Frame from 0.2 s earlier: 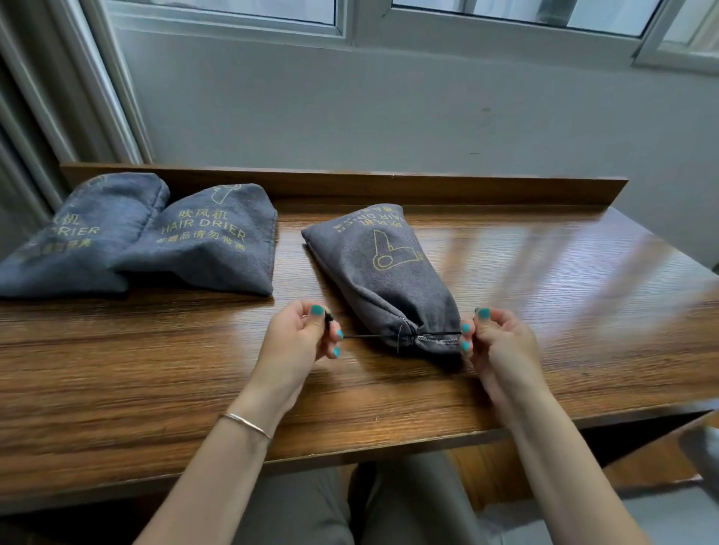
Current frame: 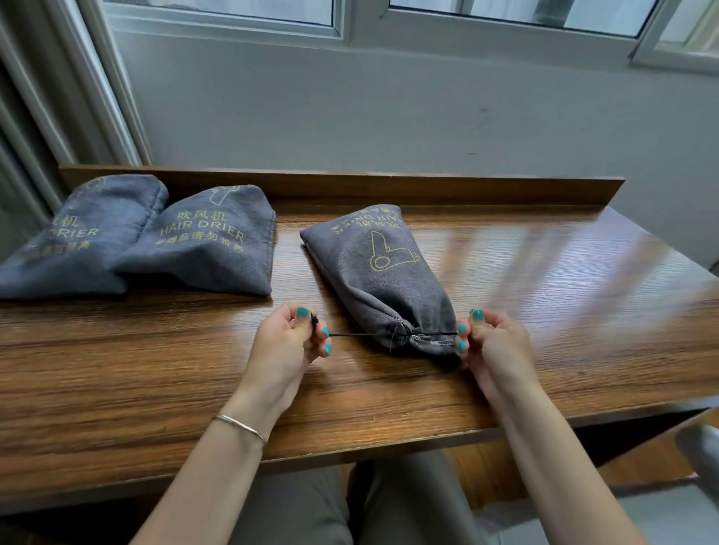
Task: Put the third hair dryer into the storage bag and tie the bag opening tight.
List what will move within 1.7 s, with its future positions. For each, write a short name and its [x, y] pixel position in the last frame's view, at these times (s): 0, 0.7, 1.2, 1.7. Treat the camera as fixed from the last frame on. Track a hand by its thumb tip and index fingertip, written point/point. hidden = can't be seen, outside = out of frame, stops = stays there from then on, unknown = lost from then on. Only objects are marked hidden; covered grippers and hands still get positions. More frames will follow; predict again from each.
grey drawstring hair dryer bag: [381, 273] [376, 280] [360, 261] [325, 240]
left hand: [306, 314]/[314, 320] [380, 244]/[388, 221] [361, 246]/[334, 232] [335, 237]/[326, 218]
right hand: [466, 319]/[472, 316] [357, 290]/[396, 247] [403, 231]/[417, 211] [338, 278]/[350, 218]

